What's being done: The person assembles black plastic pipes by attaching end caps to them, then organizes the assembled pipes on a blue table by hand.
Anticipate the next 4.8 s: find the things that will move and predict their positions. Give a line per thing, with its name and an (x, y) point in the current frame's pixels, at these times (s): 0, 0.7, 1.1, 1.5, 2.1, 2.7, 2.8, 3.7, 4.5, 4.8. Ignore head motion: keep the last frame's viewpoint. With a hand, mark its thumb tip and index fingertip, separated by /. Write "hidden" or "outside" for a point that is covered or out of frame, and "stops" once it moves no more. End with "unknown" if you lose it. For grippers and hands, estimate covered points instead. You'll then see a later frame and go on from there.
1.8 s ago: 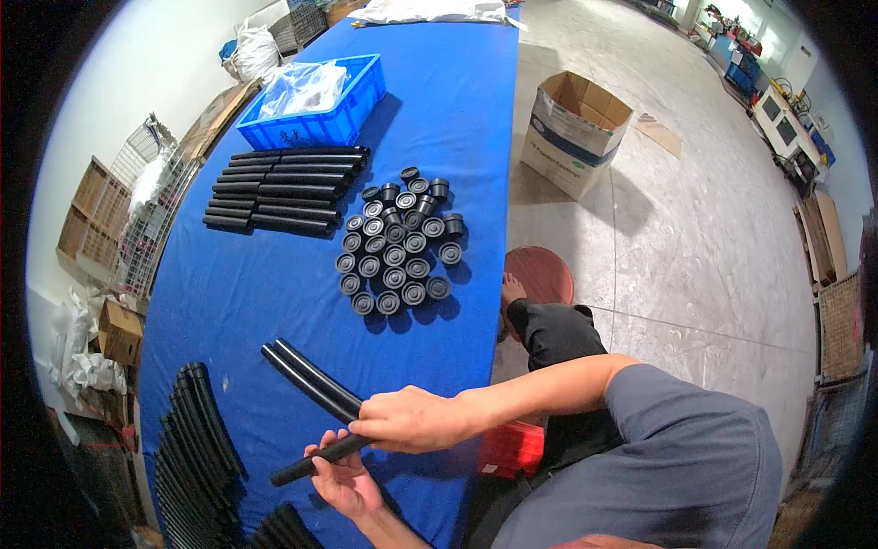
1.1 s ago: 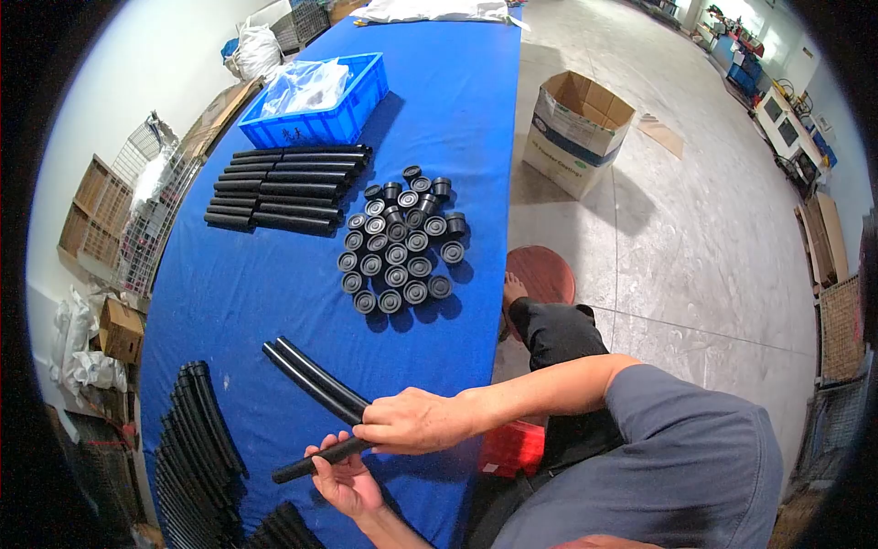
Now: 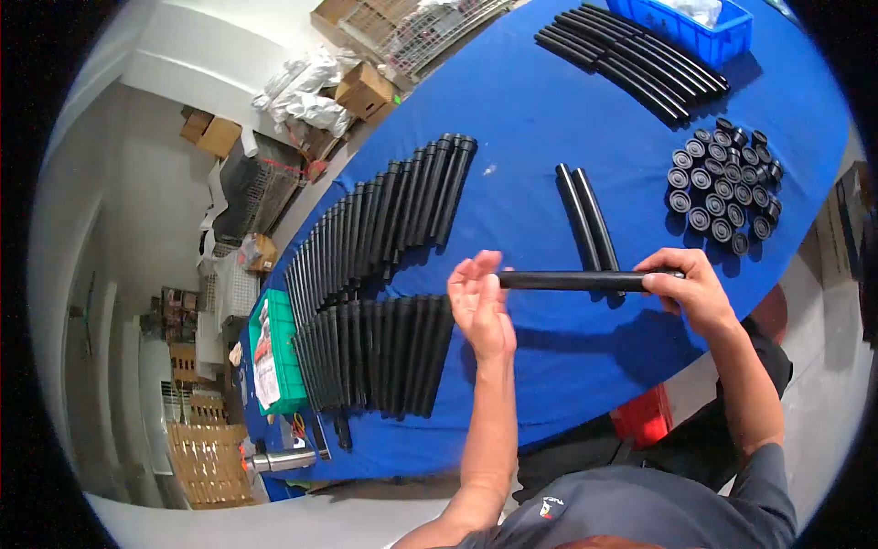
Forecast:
black plastic pipe with end cap: (590, 280) (477, 176) (470, 187) (469, 184) (464, 197) stops
black plastic pipe: (582, 229) (582, 229) (582, 229) (582, 229) (582, 229) (552, 238) (551, 238) (538, 329) (603, 370) (583, 376)
round black end cap: (679, 200) (679, 200) (679, 200) (679, 200) (679, 200) (672, 202) (649, 228) (646, 246) stops
left hand: (498, 281)/(482, 259) (480, 202)/(465, 191) (473, 198)/(458, 190) (472, 195)/(458, 185) (590, 243)/(579, 220) (565, 244)/(538, 224) (563, 244)/(538, 223) (547, 328)/(532, 302) (569, 386)/(542, 351) (568, 389)/(555, 367)
right hand: (646, 282)/(637, 277) (656, 247)/(652, 220) (646, 254)/(644, 226) (646, 255)/(643, 231) (666, 249)/(675, 226) (666, 218)/(684, 200) (650, 240)/(666, 219) (607, 358)/(593, 329) (596, 390)/(592, 363) (603, 394)/(590, 360)

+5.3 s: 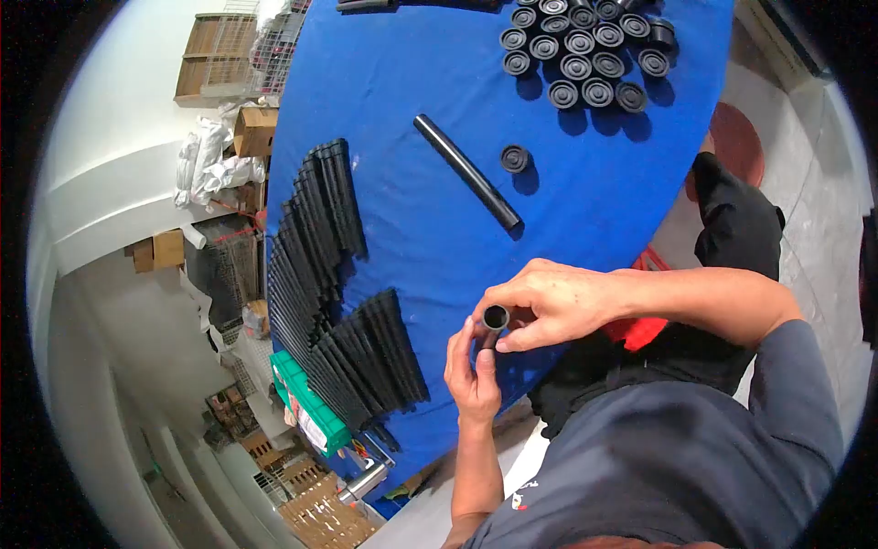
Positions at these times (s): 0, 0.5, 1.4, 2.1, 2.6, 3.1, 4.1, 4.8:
black plastic pipe: (492, 328) (494, 326) (490, 337) (498, 335) (477, 327) (416, 261) (412, 273) (410, 267)
round black end cap: (514, 159) (514, 159) (514, 159) (514, 159) (514, 159) (514, 159) (496, 228) (493, 225)
left hand: (487, 347)/(471, 323) (499, 335)/(481, 323) (460, 356)/(474, 338) (503, 361)/(493, 335) (487, 355)/(499, 313) (442, 260)/(423, 237) (451, 260)/(436, 244) (422, 261)/(410, 237)
right hand: (507, 347)/(495, 324) (509, 335)/(517, 303) (508, 356)/(485, 328) (509, 358)/(483, 329) (500, 333)/(494, 303) (527, 181)/(498, 163) (497, 248)/(476, 216) (490, 250)/(479, 214)

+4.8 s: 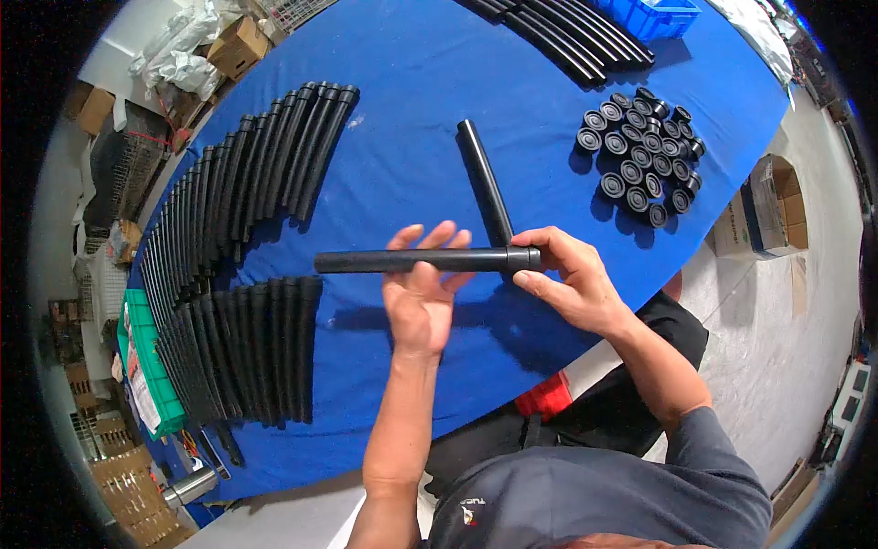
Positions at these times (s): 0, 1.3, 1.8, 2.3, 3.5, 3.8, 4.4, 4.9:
black plastic pipe: (423, 261) (448, 268) (451, 267) (457, 264) (461, 263) stops
round black end cap: (524, 259) (547, 263) (543, 270) (544, 269) (546, 274) (548, 276) hidden hidden
left hand: (431, 261)/(422, 228) (444, 267)/(437, 245) (444, 266)/(442, 248) (440, 264)/(440, 246) stops
right hand: (517, 281)/(517, 243) (519, 282)/(519, 259) (520, 289)/(521, 257) (519, 285)/(524, 251) (523, 291)/(524, 261) stops

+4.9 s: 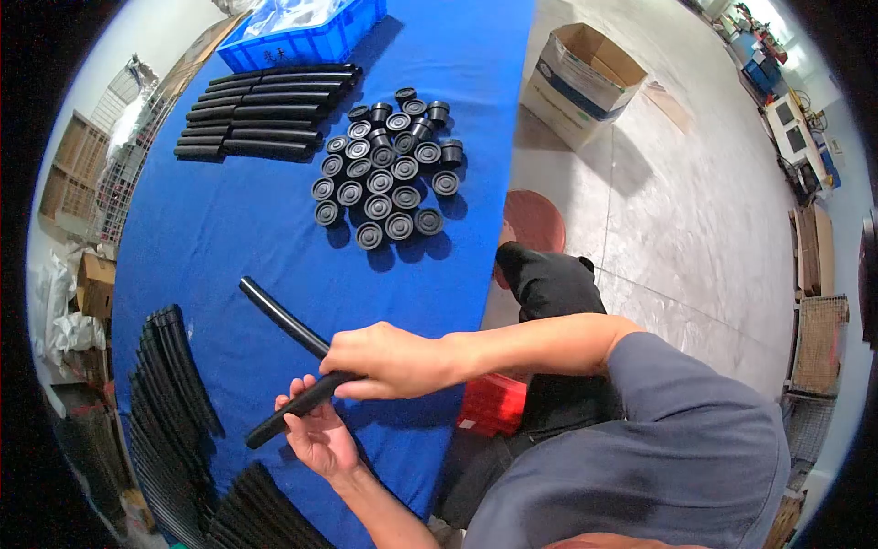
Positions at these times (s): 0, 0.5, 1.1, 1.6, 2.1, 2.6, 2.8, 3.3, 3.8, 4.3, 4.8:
black plastic pipe: (303, 405) (302, 405) (304, 403) (304, 404) (304, 401) (304, 405) (304, 402) (300, 407) (293, 414) (318, 386) (170, 367)
round black end cap: hidden hidden hidden (349, 376) hidden hidden hidden hidden (350, 371) (349, 316) (156, 315)
left hand: (287, 418)/(281, 397) (284, 420)/(279, 399) (287, 417)/(282, 396) (286, 418)/(282, 399) (288, 417)/(282, 398) (288, 417)/(282, 397) (290, 416)/(283, 395) (287, 419)/(282, 399) (290, 418)/(279, 404) (301, 415)/(273, 410) (185, 391)/(173, 389)
right hand: (349, 399)/(332, 378) (350, 404)/(335, 384) (349, 404)/(334, 384) (344, 402)/(335, 379) (346, 399)/(333, 380) (347, 405)/(333, 382) (347, 405)/(333, 383) (352, 400)/(329, 382) (340, 394)/(329, 374) (332, 335)/(341, 328) (320, 344)/(306, 288)

